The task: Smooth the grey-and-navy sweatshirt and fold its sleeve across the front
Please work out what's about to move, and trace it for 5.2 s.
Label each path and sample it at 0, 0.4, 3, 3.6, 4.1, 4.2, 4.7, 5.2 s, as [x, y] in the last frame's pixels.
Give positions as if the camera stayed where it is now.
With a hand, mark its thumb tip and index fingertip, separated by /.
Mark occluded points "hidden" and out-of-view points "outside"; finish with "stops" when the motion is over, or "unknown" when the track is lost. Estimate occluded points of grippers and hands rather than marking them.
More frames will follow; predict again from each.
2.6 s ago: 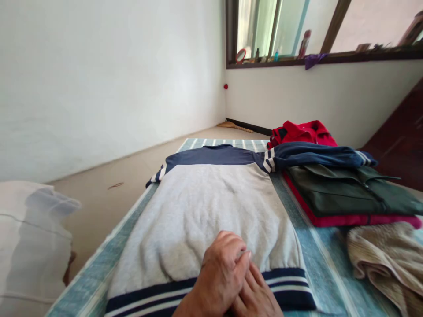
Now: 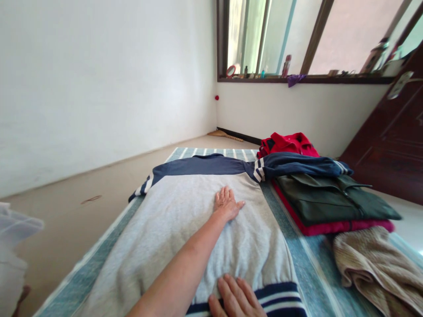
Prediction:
grey-and-navy sweatshirt: [202, 222] [200, 222] [199, 209] [204, 200] stops
left hand: [243, 201]/[231, 191] [248, 202]/[237, 192] [239, 196]/[230, 187] [239, 190]/[231, 190] [224, 186]/[229, 184] stops

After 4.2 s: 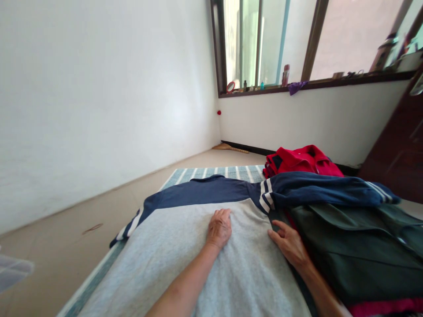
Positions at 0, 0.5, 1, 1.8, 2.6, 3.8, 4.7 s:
right hand: [270, 229]/[270, 223] [271, 231]/[271, 228] [271, 231]/[270, 229] [262, 219]/[267, 229] [265, 213]/[267, 220] [254, 216]/[251, 212] [252, 226]/[249, 219]

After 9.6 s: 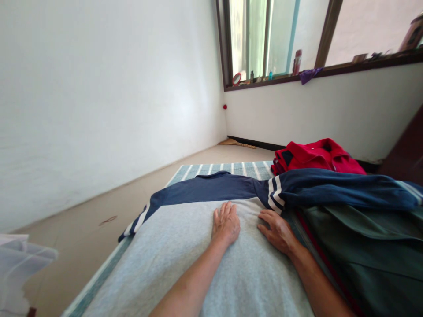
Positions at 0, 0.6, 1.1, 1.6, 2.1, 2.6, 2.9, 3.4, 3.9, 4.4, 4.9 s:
grey-and-navy sweatshirt: [208, 242] [207, 243] [207, 243] [207, 243] [208, 242] [207, 243] [207, 243] [207, 243] [207, 244] [204, 250] [201, 253]
right hand: [260, 225]/[256, 219] [260, 225]/[256, 219] [260, 225]/[256, 218] [259, 225]/[256, 219] [260, 225]/[256, 219] [259, 225]/[256, 219] [259, 225]/[255, 219] [260, 225]/[256, 219] [260, 226]/[257, 219] [259, 255]/[254, 238] [255, 284]/[260, 253]

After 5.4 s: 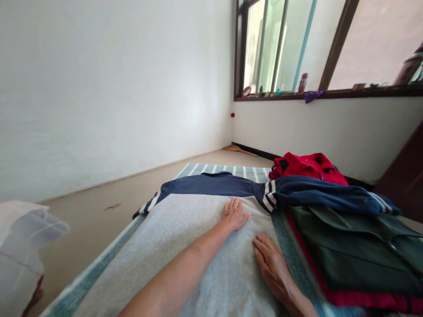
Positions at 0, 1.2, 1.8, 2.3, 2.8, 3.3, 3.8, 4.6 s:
left hand: [248, 213]/[241, 203] [250, 217]/[242, 205] [256, 209]/[246, 199] unknown

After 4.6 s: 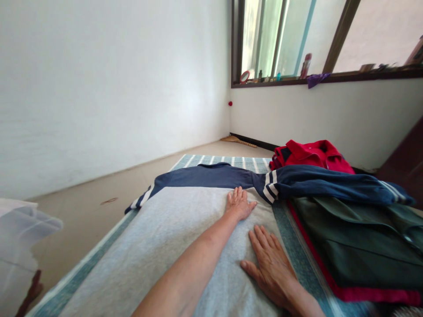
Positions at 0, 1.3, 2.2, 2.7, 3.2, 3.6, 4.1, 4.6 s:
left hand: [256, 202]/[245, 191] [265, 197]/[254, 186] [264, 200]/[254, 188] [263, 201]/[254, 190] [264, 202]/[258, 193] [264, 202]/[258, 192] [266, 207]/[258, 196] [265, 213]/[257, 202]

